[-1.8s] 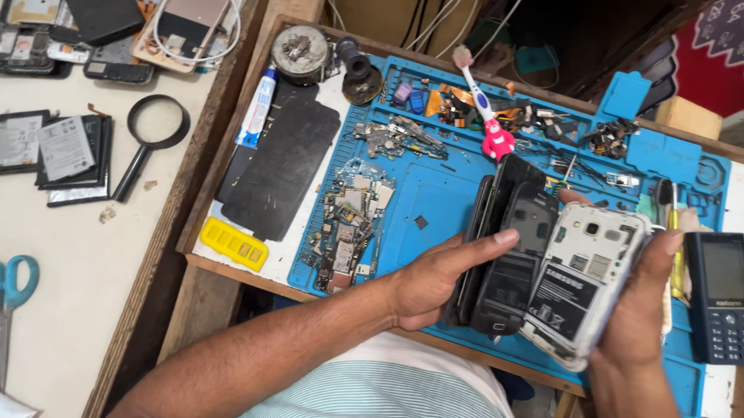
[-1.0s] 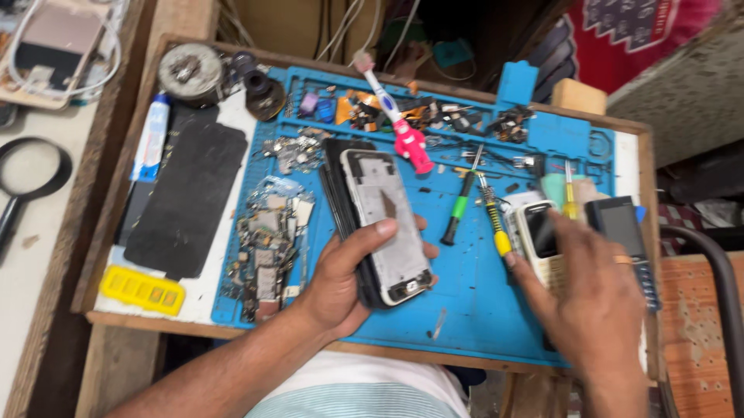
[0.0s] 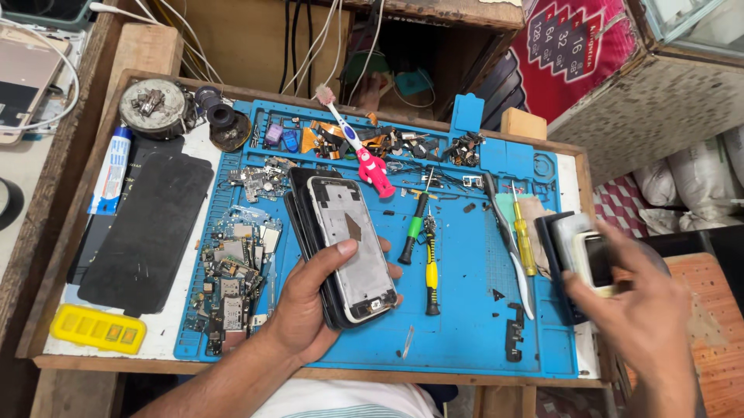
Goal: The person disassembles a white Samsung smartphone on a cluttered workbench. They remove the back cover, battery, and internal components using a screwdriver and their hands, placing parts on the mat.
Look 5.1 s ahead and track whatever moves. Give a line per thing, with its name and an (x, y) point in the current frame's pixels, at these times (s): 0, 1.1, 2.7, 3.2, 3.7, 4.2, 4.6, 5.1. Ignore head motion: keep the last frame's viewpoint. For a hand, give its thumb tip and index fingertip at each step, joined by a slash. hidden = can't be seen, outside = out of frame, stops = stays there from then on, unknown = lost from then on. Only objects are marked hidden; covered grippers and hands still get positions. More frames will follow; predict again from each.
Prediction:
white Samsung smartphone: (351, 247) (354, 253) (391, 283) (367, 258) (358, 253) (349, 247) (353, 246) (372, 256)
stack of black phone screens: (305, 238) (309, 234) (359, 249) (332, 228) (320, 222) (307, 221) (314, 226) (339, 243)
left hand: (347, 243)/(376, 234) (350, 240)/(376, 232) (375, 269)/(420, 274) (336, 234)/(398, 240) (324, 229)/(390, 238) (314, 227)/(377, 231) (317, 226)/(379, 230) (361, 253)/(393, 247)

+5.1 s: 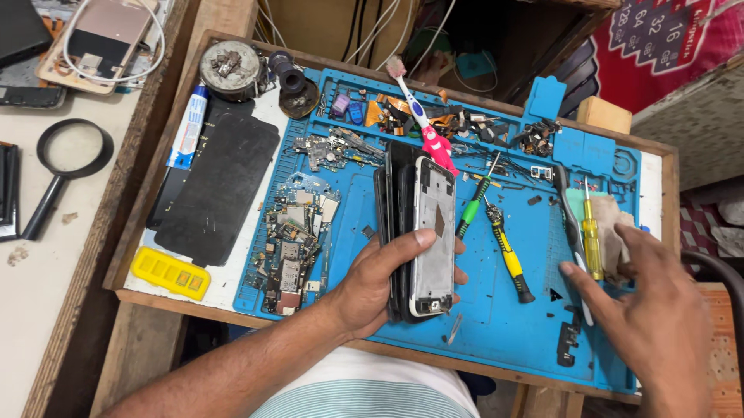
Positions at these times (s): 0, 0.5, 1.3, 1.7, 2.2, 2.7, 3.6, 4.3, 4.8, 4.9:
white Samsung smartphone: (432, 237) (439, 236) (637, 258) (580, 264) outside (724, 293) (380, 209) (426, 221) (427, 198) (426, 199)
stack of black phone screens: (396, 221) (403, 219) (549, 218) (521, 176) (617, 202) (638, 246) (579, 226) stops
dark blue Samsung phone: hidden hidden (597, 253) (536, 295) (533, 268) stops
translucent yellow screwdriver: (591, 237) (637, 234) (690, 276) (635, 274) (707, 299) outside (592, 257) (579, 262) stops
black and white toothbrush: (574, 244) (610, 212) (631, 178) (603, 191) (677, 222) outside (575, 237) (566, 253) stops
beige and green cleaning cloths: (614, 238) (648, 243) hidden hidden (673, 302) (633, 297) (564, 289) (562, 296) stops
left hand: (424, 232)/(453, 231) (435, 230)/(460, 228) (582, 242)/(588, 214) (528, 164)/(544, 171) (633, 219)/(600, 172) (626, 278)/(615, 204) (322, 152)/(452, 195) (390, 170)/(457, 188) (381, 165)/(429, 187) (376, 170)/(422, 181)
right hand: (574, 267)/(626, 235) (615, 242)/(637, 213) (643, 271)/(654, 232) (602, 270)/(619, 239) outside outside (545, 288)/(577, 240) (400, 296)/(425, 266) (418, 285)/(447, 247) (418, 283)/(445, 245)

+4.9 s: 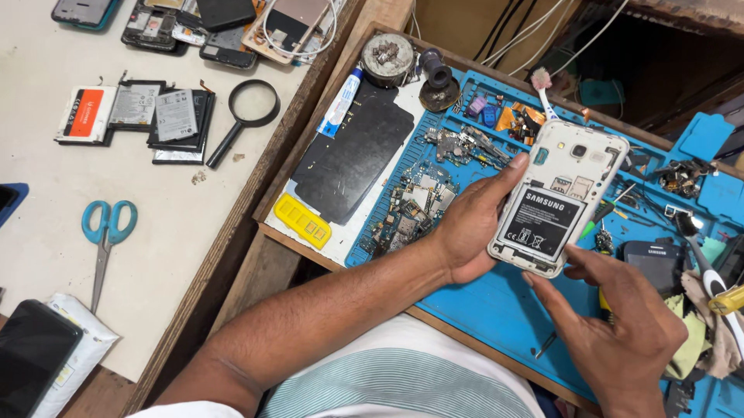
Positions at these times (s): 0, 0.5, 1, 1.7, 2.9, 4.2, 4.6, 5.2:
white Samsung smartphone: (559, 199) (546, 191) (553, 195) (560, 203) (559, 203) (543, 193) (533, 193) (562, 225)
yellow and black screwdriver: (604, 279) (604, 279) (604, 279) (604, 279) (604, 279) (604, 279) (605, 285) (659, 305)
translucent yellow screwdriver: (727, 301) (727, 301) (727, 301) (727, 301) (727, 301) outside outside outside
left hand: (514, 161)/(558, 180) (511, 153)/(553, 169) (517, 156)/(557, 174) (527, 166)/(566, 189) (524, 167)/(561, 194) (513, 166)/(546, 175) (542, 185)/(539, 152) (592, 298)/(576, 264)
right hand: (536, 277)/(578, 245) (538, 274)/(573, 237) (537, 278)/(575, 241) (533, 281)/(596, 223) (532, 280)/(590, 217) outside (589, 308)/(623, 293) (635, 314)/(660, 295)

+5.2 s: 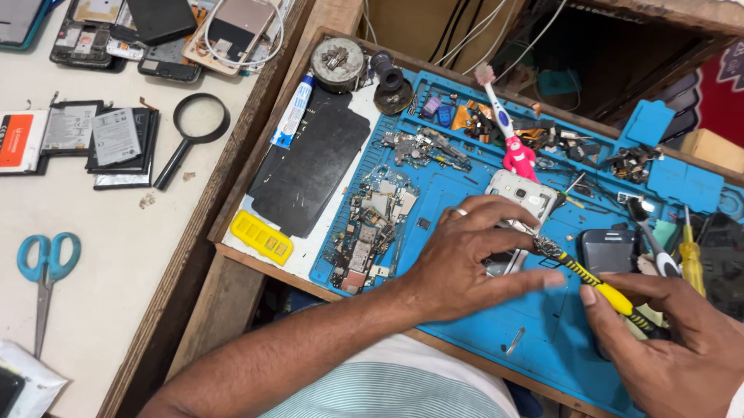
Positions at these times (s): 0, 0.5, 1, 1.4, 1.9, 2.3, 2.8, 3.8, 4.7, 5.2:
white Samsung smartphone: (514, 218) (502, 211) (520, 231) (517, 227) (514, 204) (482, 177) (483, 179) (493, 195) (496, 228) (497, 227)
yellow and black screwdriver: (604, 290) (684, 254) (678, 274) (638, 287) (576, 283) (573, 262) (558, 268) (534, 269) stops
translucent yellow screwdriver: (691, 260) (691, 260) (691, 260) (691, 260) (691, 260) (691, 260) (691, 260) hidden (555, 307) (596, 321)
small black SIM tray: (549, 260) (542, 269) (536, 278) stops
left hand: (543, 289)/(528, 257) (566, 315)/(550, 284) (525, 281)/(527, 171) (520, 245)/(518, 172) (504, 222)/(505, 179) (468, 182)/(472, 156) (461, 176)/(470, 152) (461, 170)/(488, 168) (475, 211)/(489, 180) (475, 206)/(491, 184)
right hand: (586, 299)/(608, 278) (705, 297)/(691, 301) (714, 285)/(686, 277) (623, 267)/(621, 248) (546, 277)/(585, 236) (562, 268)/(609, 219) (547, 281)/(566, 242) (660, 273)/(657, 255) (538, 302)/(543, 278) (561, 306)/(568, 286)

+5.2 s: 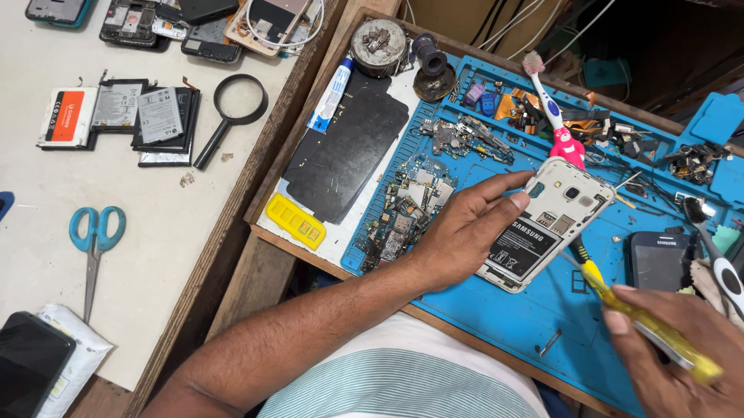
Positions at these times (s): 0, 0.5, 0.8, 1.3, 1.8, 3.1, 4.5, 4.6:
white Samsung smartphone: (544, 224) (545, 225) (543, 225) (536, 236) (536, 235) (521, 221) (540, 222) (540, 223)
translucent yellow screwdriver: (657, 331) (635, 329) (640, 336) (652, 321) (643, 311) (630, 268) (690, 291) (690, 289)
left hand: (523, 200)/(541, 178) (523, 200)/(547, 196) (522, 200)/(545, 198) (523, 204)/(541, 184) (529, 206)/(542, 183) (515, 201)/(507, 173) (510, 192)/(520, 168) (511, 192)/(521, 167)
right hand: (610, 312)/(620, 291) (596, 315)/(608, 282) (596, 312)/(608, 283) (613, 304)/(621, 278) (602, 294)/(611, 274) (588, 253)/(587, 246) (643, 271)/(631, 266) (643, 271)/(632, 264)

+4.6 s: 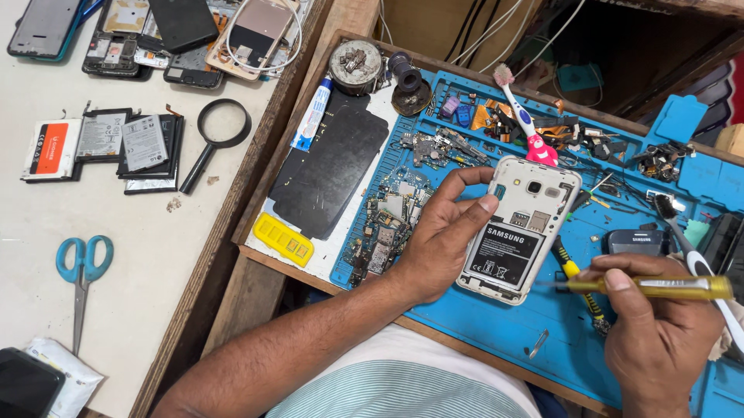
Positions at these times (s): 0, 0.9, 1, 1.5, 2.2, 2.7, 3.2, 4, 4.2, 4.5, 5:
white Samsung smartphone: (518, 230) (542, 262) (542, 266) (542, 276) (546, 240) (499, 215) (514, 232) (479, 213) (473, 203) (475, 191) (463, 193)
translucent yellow screwdriver: (651, 287) (633, 268) (629, 270) (626, 289) (618, 269) (492, 323) stops
left hand: (489, 201)/(498, 178) (525, 243)/(538, 215) (531, 258)/(547, 212) (534, 264)/(544, 214) (557, 298)/(560, 267) (525, 249)/(505, 207) (501, 205)/(523, 237) (480, 189)/(520, 187) (460, 178)/(496, 175) (461, 170)/(500, 197) (441, 161)/(495, 164)
right hand: (617, 272)/(607, 266) (590, 266)/(590, 268) (580, 271)/(593, 258) (575, 272)/(605, 255) (590, 285)/(647, 240) (491, 302)/(514, 274) (495, 316)/(514, 295) unknown

